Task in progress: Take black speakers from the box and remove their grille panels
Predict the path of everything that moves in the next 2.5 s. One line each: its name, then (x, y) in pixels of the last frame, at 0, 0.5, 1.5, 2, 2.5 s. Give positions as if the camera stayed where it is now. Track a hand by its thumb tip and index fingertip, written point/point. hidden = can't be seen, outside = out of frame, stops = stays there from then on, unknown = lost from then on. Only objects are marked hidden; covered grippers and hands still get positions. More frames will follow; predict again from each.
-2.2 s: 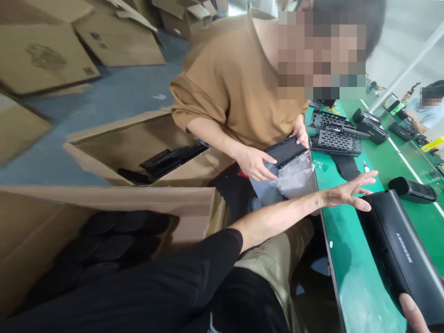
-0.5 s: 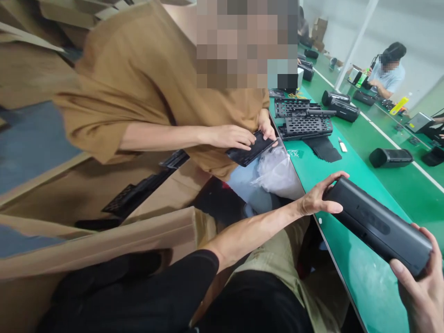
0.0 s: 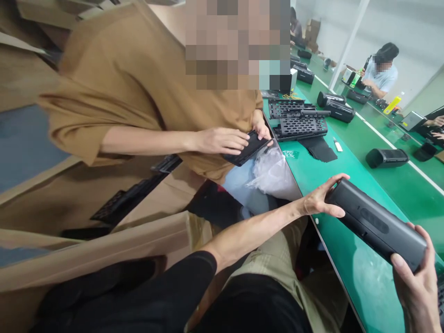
curved black grille panel: hidden hidden (307, 176) (315, 175) (312, 183)
left hand: (345, 219)/(351, 179) (351, 208)/(352, 178) (358, 194)/(353, 180) (299, 177)/(304, 187) (295, 175)/(298, 178)
right hand: (390, 251)/(417, 228) (396, 241)/(409, 224) (377, 247)/(393, 210) unknown

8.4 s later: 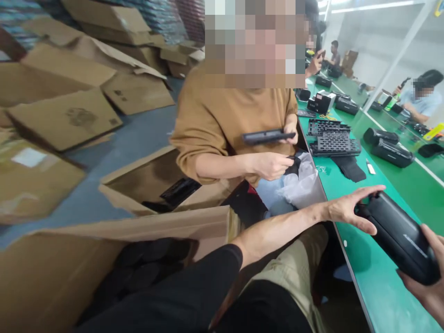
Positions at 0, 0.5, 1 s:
black speaker: (400, 236) (401, 250) (395, 252)
left hand: (370, 226)/(378, 185) (364, 237)/(370, 194) (376, 227)/(373, 202)

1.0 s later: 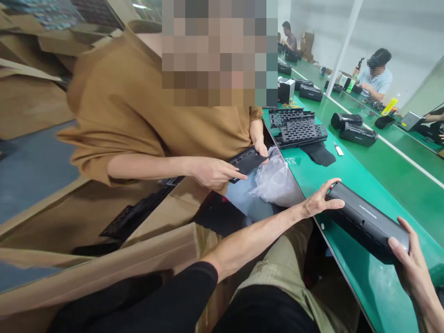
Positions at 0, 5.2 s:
left hand: (345, 205)/(343, 181) (353, 174)/(353, 171)
right hand: (390, 238)/(397, 219) (377, 178)/(379, 181)

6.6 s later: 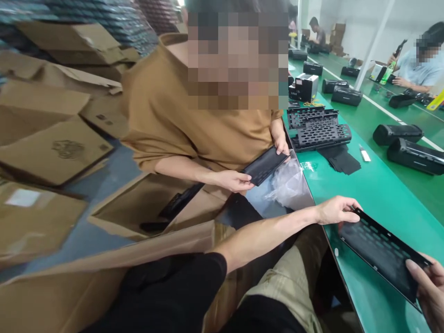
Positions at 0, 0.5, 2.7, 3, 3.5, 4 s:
curved black grille panel: (382, 253) (384, 256) (390, 265) (391, 264) (389, 260) (385, 254)
black mesh fabric sheet: (382, 255) (382, 258) (390, 268) (391, 267) (388, 263) (385, 255)
left hand: (365, 226)/(359, 216) (367, 228)/(361, 220) (356, 240)/(366, 225) (354, 239)/(367, 226) (359, 243)/(362, 222) (356, 244)/(359, 220)
right hand: (406, 258)/(409, 257) (413, 267)/(419, 272) (422, 278)/(427, 279) (425, 276)/(428, 273) (421, 280)/(422, 277) (418, 272)/(413, 272)

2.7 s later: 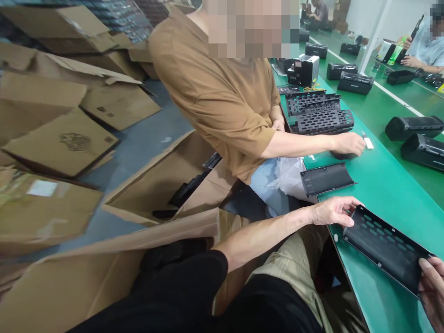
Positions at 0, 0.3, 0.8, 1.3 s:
curved black grille panel: (387, 250) (388, 249) (385, 245) (383, 239)
black mesh fabric sheet: (387, 253) (388, 252) (385, 248) (383, 241)
right hand: (418, 262)/(423, 263) (421, 261)/(424, 257) (417, 264)/(418, 261) (415, 256)/(409, 256)

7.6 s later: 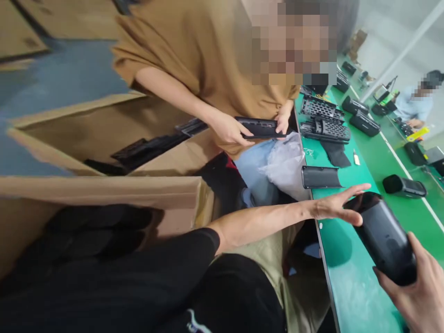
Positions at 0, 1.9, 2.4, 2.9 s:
black speaker: (384, 237) (375, 261) (367, 267) (367, 270)
left hand: (372, 227)/(374, 203) (359, 230)/(356, 205) (358, 243)/(372, 213) (363, 219)/(374, 205)

